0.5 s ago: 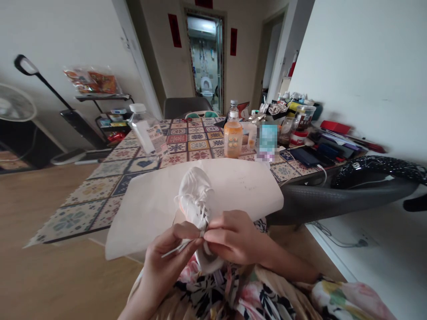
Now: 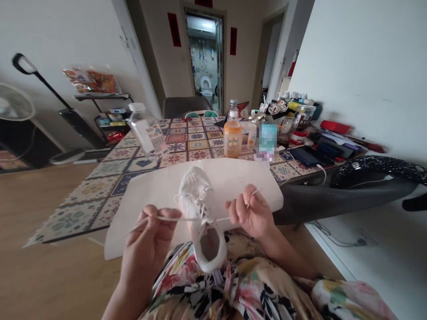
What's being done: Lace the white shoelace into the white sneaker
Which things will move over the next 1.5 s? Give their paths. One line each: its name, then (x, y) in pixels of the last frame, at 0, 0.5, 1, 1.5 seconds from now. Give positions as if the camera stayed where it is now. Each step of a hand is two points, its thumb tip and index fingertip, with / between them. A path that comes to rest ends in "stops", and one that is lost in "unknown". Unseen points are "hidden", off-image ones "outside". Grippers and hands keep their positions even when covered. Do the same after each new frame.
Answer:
left hand: (159, 214)/(157, 221) (176, 222)/(181, 229) (182, 238)/(182, 243) (192, 233)/(191, 240)
right hand: (252, 198)/(246, 208) (219, 219)/(228, 227) (226, 230)/(230, 231) (219, 224)/(216, 223)

